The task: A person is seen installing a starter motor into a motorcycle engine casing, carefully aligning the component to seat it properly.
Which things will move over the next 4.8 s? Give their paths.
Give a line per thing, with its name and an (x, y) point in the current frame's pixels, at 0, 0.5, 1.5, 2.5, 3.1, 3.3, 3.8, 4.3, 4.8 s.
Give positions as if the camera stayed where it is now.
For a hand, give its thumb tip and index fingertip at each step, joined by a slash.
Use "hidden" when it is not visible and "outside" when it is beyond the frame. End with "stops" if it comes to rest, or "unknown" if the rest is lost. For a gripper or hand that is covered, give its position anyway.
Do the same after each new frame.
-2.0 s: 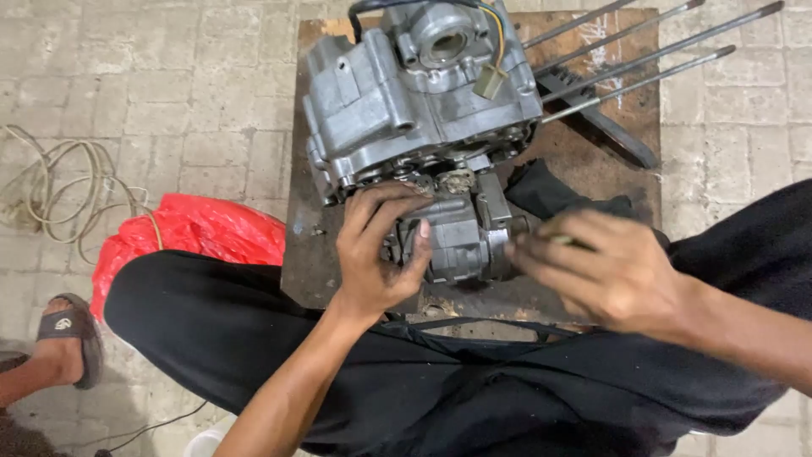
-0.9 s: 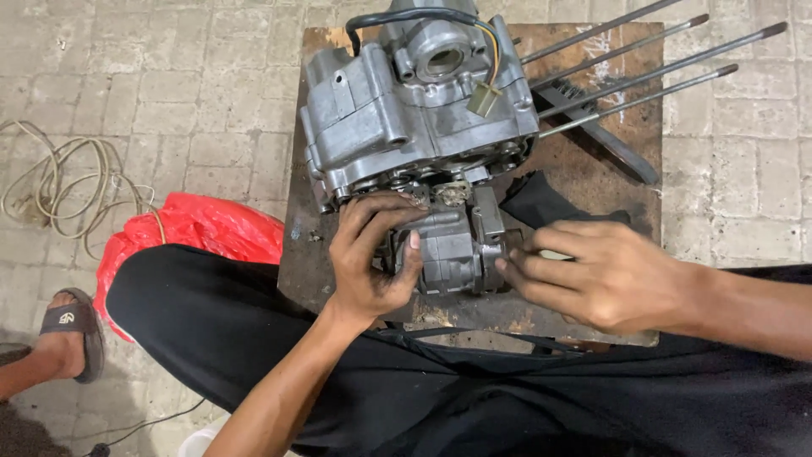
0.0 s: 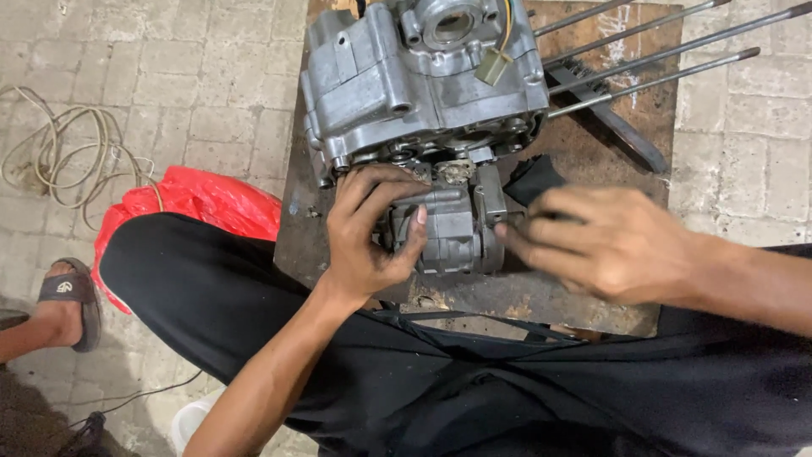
left hand: (423, 207)/(425, 190) (426, 207)/(427, 192) (427, 206)/(428, 191) (426, 207)/(429, 192) (426, 205)/(429, 191) (426, 205)/(429, 191) (425, 206)/(433, 190) (425, 205)/(432, 192) (496, 293)/(461, 177)
right hand: (536, 245)/(510, 240) (538, 251)/(513, 244) (528, 272)/(517, 268) (521, 276)/(509, 272) (520, 280)/(511, 279) (518, 287)/(507, 278) (548, 257)/(548, 247) (529, 249)/(521, 241) (545, 239)/(520, 226)

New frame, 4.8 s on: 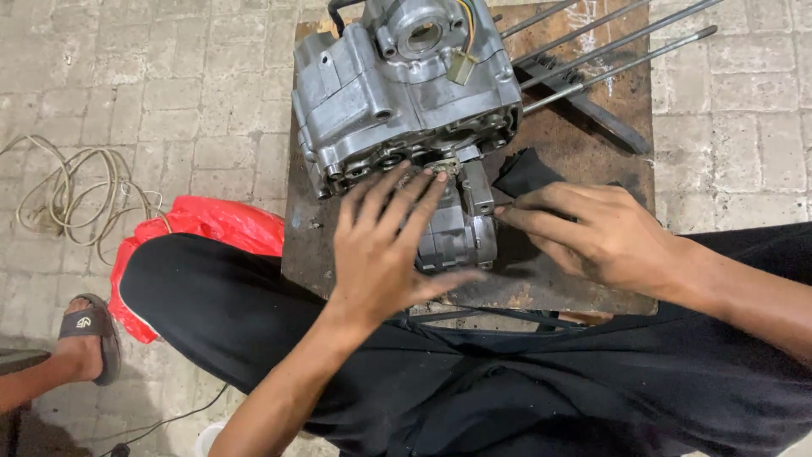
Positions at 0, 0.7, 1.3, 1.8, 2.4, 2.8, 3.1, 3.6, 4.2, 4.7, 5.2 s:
grey metal starter motor: (440, 228) (442, 233) (443, 243) (441, 241) (442, 246) (442, 246) (442, 244) (442, 245) (439, 239) (447, 248) (450, 256)
left hand: (490, 281)/(445, 174) (461, 265)/(459, 178) (458, 282)/(455, 193) (459, 289)/(450, 189) (457, 289)/(452, 196) (459, 292)/(453, 194) (461, 287)/(452, 192) (459, 289)/(453, 191) (451, 287)/(450, 182) (457, 303)/(471, 197) (449, 309)/(481, 205)
right hand: (531, 225)/(506, 215) (526, 256)/(503, 241) (523, 266)/(503, 258) (518, 248)/(503, 248) (522, 255)/(506, 251) (523, 246)/(508, 246) (526, 262)/(509, 257) (517, 256)/(505, 259) (520, 239)/(503, 236) (525, 226)/(514, 219) (522, 258)/(506, 255)

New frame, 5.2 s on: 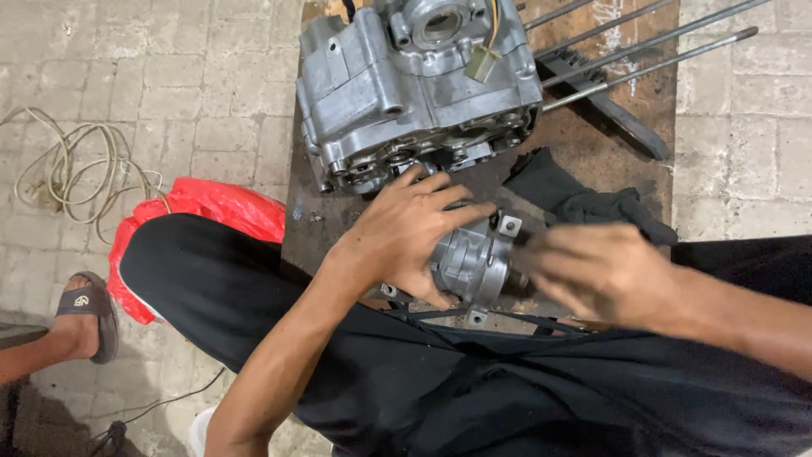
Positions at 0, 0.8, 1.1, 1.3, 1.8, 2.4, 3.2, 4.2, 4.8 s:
right hand: (532, 267)/(514, 262) (534, 284)/(516, 281) (528, 285)/(512, 273) (534, 287)/(516, 277) (526, 286)/(510, 271) (543, 254)/(521, 253) (550, 269)/(514, 279) (542, 273)/(512, 279) (540, 267)/(530, 258)

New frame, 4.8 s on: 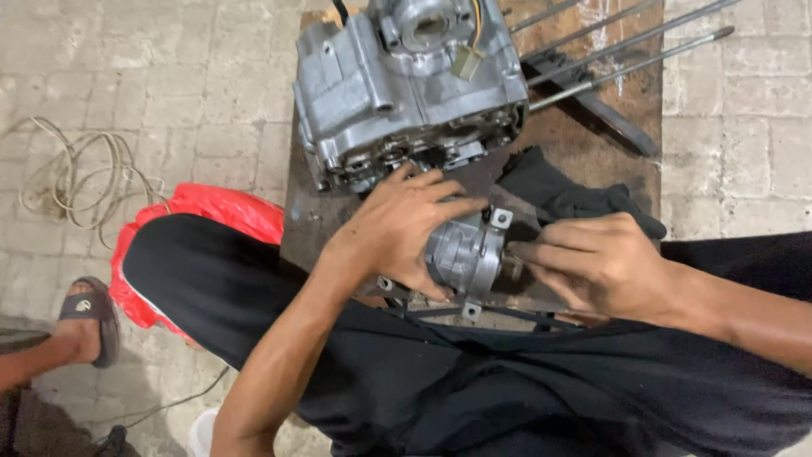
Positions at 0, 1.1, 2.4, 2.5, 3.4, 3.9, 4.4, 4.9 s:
left hand: (449, 305)/(485, 201) (449, 294)/(486, 192) stops
right hand: (530, 260)/(520, 251) (534, 261)/(507, 263) (528, 262)/(507, 261) (523, 266)/(504, 264) (532, 259)/(505, 272) (525, 278)/(518, 273) (526, 278)/(519, 275) (537, 271)/(508, 271)

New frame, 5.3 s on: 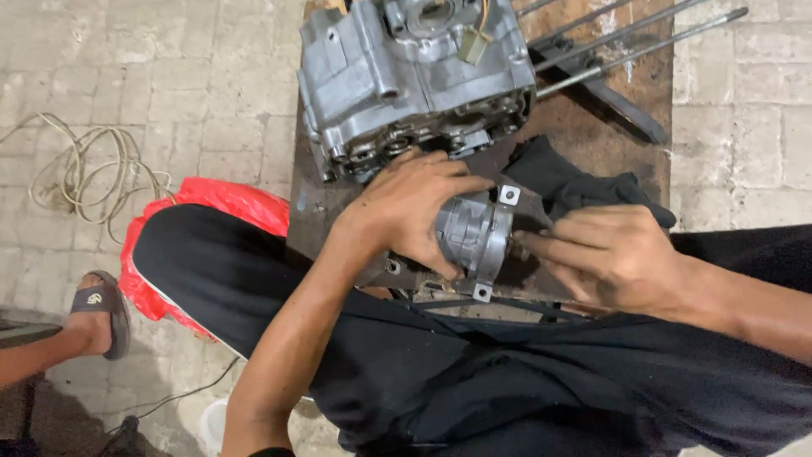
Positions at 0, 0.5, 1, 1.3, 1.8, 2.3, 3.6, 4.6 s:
grey metal starter motor: (459, 235) (460, 234) (462, 227) (462, 227) (469, 219) stops
small thin metal scraper tool: (543, 235) (554, 200) (609, 133) (595, 140) (565, 203) (560, 216) (552, 232) hidden
left hand: (459, 281)/(493, 181) (454, 281)/(493, 175) (518, 302)/(504, 218) (523, 260)/(519, 203) (467, 207)/(470, 168) (470, 195)/(470, 179) stops
right hand: (543, 248)/(528, 242) (566, 206)/(545, 217) (604, 131)/(598, 122) (587, 139)/(582, 139) (543, 217)/(538, 225) (531, 224)/(525, 230) (520, 244)/(519, 255) (527, 232)/(524, 236)

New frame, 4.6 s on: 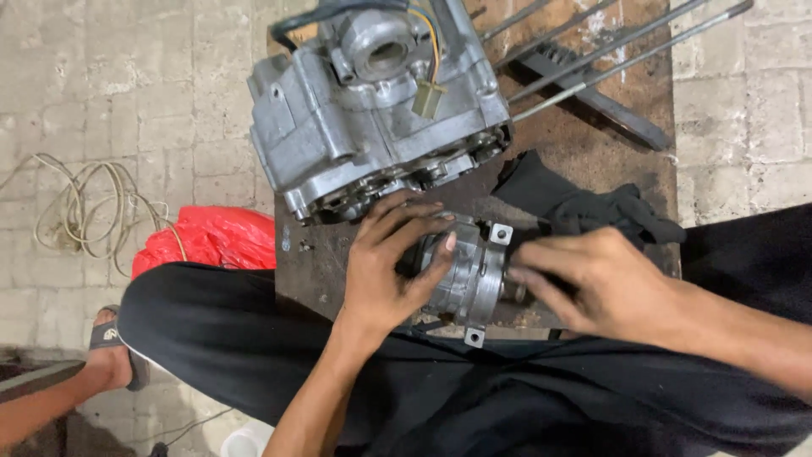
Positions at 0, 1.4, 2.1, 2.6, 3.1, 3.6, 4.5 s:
right hand: (519, 278)/(516, 282) (524, 287)/(517, 290) (526, 278)/(520, 279) (524, 283)/(519, 284) (513, 291)/(510, 293) (518, 273)/(521, 282) (519, 262)/(515, 265)

